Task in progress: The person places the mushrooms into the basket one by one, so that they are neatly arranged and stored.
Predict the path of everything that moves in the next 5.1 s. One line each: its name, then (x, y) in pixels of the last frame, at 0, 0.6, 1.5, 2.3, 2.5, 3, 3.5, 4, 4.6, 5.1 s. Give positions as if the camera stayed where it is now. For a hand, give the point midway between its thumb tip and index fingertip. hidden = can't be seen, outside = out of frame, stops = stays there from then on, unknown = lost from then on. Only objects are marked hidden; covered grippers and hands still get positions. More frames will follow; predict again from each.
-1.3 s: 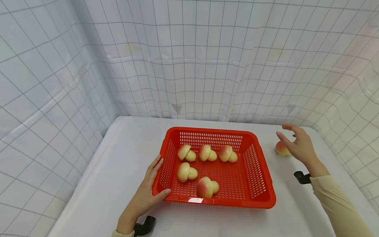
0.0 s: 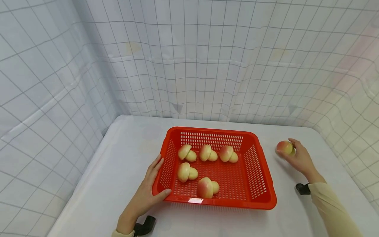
pink and yellow toy mushroom: (285, 149) (285, 148) (286, 149) (289, 147) (289, 146) (286, 146) (281, 146) (274, 149) (268, 152) (260, 154)
right hand: (278, 145) (277, 147) (278, 147) (281, 144) (282, 144) (278, 143) (274, 145) (267, 147) (261, 151) (253, 154)

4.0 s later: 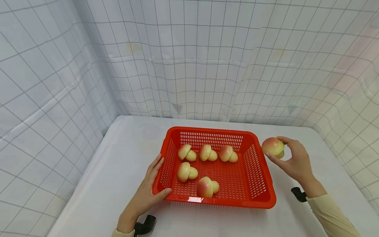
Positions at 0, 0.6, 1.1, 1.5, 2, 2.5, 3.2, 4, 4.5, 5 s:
pink and yellow toy mushroom: (273, 148) (267, 151) (259, 153) (255, 155) (252, 157) (248, 157) (243, 161) (238, 168) (236, 173) (234, 178)
right hand: (267, 147) (260, 150) (252, 154) (248, 157) (244, 158) (240, 158) (234, 162) (229, 168) (227, 174) (227, 180)

